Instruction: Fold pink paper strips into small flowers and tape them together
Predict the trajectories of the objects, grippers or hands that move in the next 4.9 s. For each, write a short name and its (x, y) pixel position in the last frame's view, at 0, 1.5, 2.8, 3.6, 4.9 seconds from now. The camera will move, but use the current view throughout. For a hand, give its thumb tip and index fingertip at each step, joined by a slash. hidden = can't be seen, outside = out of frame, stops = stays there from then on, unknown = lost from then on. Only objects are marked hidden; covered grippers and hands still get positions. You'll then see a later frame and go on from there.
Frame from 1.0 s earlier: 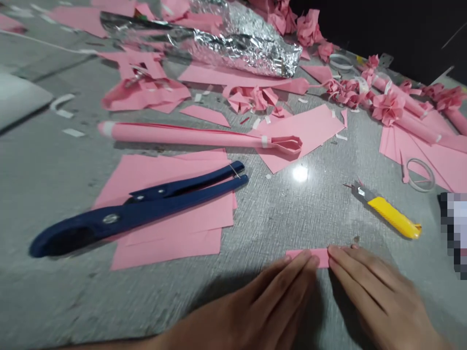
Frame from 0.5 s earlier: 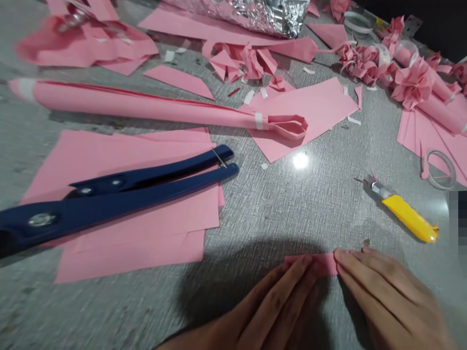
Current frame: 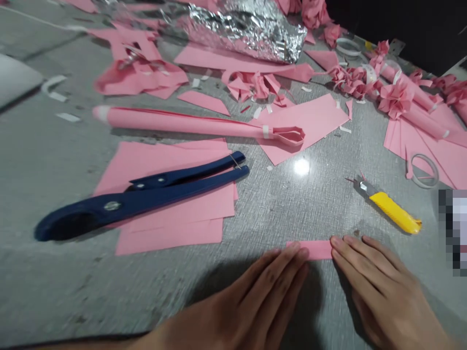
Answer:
folded pink paper strip: (311, 250) (320, 245) (319, 265) (343, 232) (324, 260)
left hand: (278, 317)/(305, 279) (285, 299)/(306, 272) (294, 266)/(299, 268) (340, 233)/(323, 226) (319, 255)/(301, 259)
right hand: (361, 275)/(327, 257) (306, 330)/(302, 264) (338, 271)/(326, 263) (358, 241)/(345, 239) (407, 196)/(394, 195)

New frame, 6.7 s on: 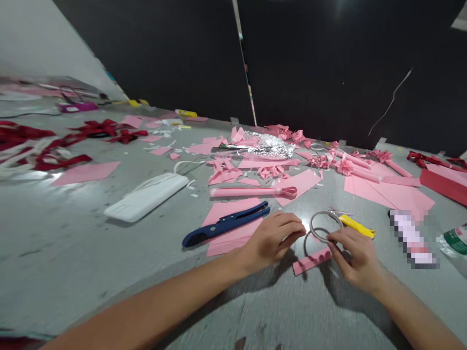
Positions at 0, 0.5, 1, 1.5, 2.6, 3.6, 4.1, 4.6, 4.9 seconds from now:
thin roll of tape: (326, 227) (331, 212) (325, 212) (319, 226) (324, 231) (322, 226) (328, 221) (326, 220) (321, 231)
right hand: (332, 245)/(324, 242) (342, 229)/(334, 230) (337, 235)/(325, 226) (329, 240)/(320, 236) (328, 237)/(324, 250) (331, 234)/(323, 233) (330, 232)/(329, 229) (331, 230)/(327, 232) (329, 233)/(322, 224)

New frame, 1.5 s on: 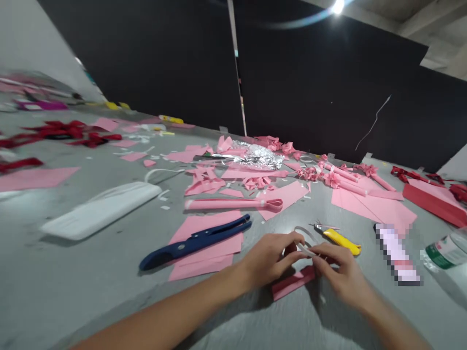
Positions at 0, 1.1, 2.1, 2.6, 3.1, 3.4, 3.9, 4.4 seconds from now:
thin roll of tape: (305, 241) (309, 247) (309, 242) (314, 237) (313, 236) (308, 248) (311, 247) (314, 246)
left hand: (306, 254)/(304, 250) (305, 254)/(314, 247) unknown
right hand: (315, 257)/(306, 252) (313, 254)/(310, 269) (316, 250)/(309, 249) (316, 248)/(316, 244) (316, 246)/(314, 248) (315, 249)/(308, 239) (309, 261)/(304, 249) (310, 260)/(319, 270)

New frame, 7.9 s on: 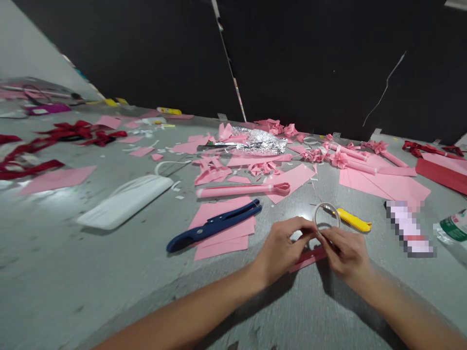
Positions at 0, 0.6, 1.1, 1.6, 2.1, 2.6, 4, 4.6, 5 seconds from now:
folded pink paper strip: (309, 259) (309, 259) (309, 259) (322, 252) (321, 253) (319, 252) (324, 251) (323, 250) (317, 254)
thin roll of tape: (327, 218) (309, 208) stops
left hand: (315, 234)/(320, 238) (312, 222)/(313, 213) (315, 233)/(319, 224) (307, 266)/(318, 272) (309, 280)/(321, 283) (308, 280)/(316, 283) (322, 285)/(324, 263) (318, 280)/(323, 259) (312, 268)/(310, 265)
right hand: (321, 236)/(315, 242) (320, 223)/(313, 216) (315, 233)/(314, 238) (332, 238)/(338, 243) (329, 252)/(331, 260) (326, 252)/(332, 261) (331, 252)/(335, 256) (324, 250)/(333, 257) (329, 251)/(334, 257)

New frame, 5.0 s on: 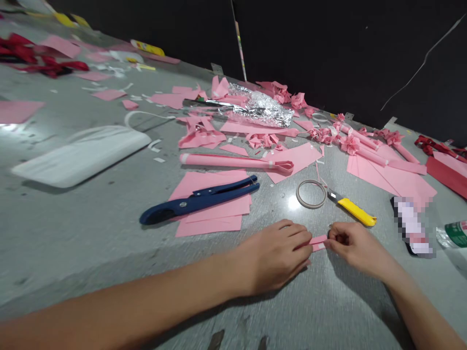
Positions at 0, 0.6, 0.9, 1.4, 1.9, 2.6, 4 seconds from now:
folded pink paper strip: (316, 244) (306, 246) stops
thin roll of tape: (312, 194) (311, 194) (311, 193) (317, 193) (353, 180) (348, 182) (347, 184)
left hand: (311, 260)/(308, 255) (289, 201)/(299, 198) (301, 202)/(304, 198) (310, 210)/(314, 214) (305, 202)/(309, 190) (318, 198)/(326, 194) unknown
right hand: (328, 242)/(334, 250) (332, 222)/(330, 228) (331, 219)/(323, 214) (319, 214)/(314, 217) (361, 190)/(352, 190) (355, 195)/(346, 194) (353, 198)/(343, 197)

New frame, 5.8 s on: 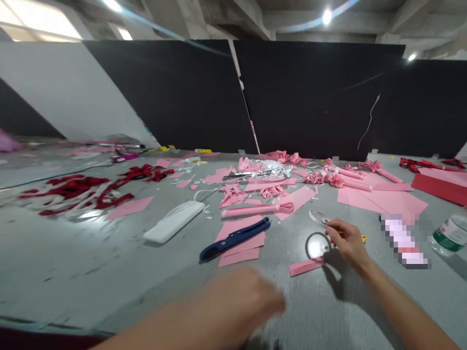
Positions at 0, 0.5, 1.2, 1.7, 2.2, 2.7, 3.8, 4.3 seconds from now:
thin roll of tape: (320, 219) (317, 225) (316, 227) (316, 228) (318, 226) (317, 226) (315, 226) hidden
right hand: (327, 227)/(324, 233) (322, 239)/(322, 245) (322, 239)/(318, 241) (324, 245)/(316, 246) (324, 245)/(317, 245) (320, 243)/(316, 245) (323, 248)/(312, 240) unknown

